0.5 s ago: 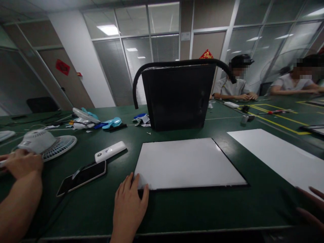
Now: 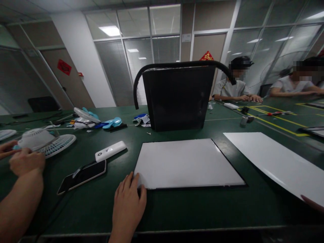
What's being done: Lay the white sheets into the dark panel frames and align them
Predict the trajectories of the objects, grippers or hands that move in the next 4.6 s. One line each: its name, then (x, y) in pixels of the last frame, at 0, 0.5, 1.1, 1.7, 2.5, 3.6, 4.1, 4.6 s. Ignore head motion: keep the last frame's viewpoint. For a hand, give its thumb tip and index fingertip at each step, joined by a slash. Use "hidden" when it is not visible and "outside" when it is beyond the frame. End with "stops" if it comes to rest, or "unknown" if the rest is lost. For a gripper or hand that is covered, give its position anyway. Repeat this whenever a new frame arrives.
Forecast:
glossy white sheet: (233, 163) (202, 166) (184, 169) (186, 163) (183, 163) stops

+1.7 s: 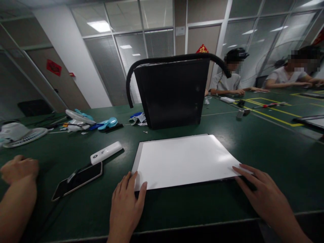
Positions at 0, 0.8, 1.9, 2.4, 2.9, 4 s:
right hand: (237, 181)/(233, 168) (234, 184)/(227, 174) (233, 183)/(227, 173) (234, 183)/(228, 174) (238, 179)/(236, 169) (241, 190)/(238, 170)

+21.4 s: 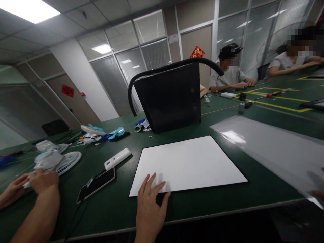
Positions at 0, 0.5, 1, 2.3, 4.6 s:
translucent film sheet: (271, 148) hidden hidden (180, 165) (163, 172)
left hand: (165, 192)/(165, 184) (165, 192)/(165, 184) (164, 192)/(161, 174) (168, 195)/(172, 183) (163, 191)/(159, 172)

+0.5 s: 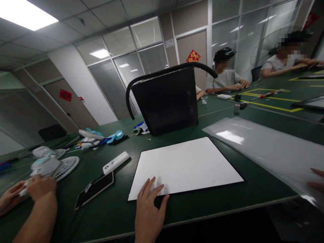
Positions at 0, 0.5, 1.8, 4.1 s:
translucent film sheet: hidden hidden (178, 167) (161, 175)
left hand: (163, 194)/(163, 186) (162, 195)/(159, 176) (167, 198)/(170, 185) (161, 194)/(157, 175)

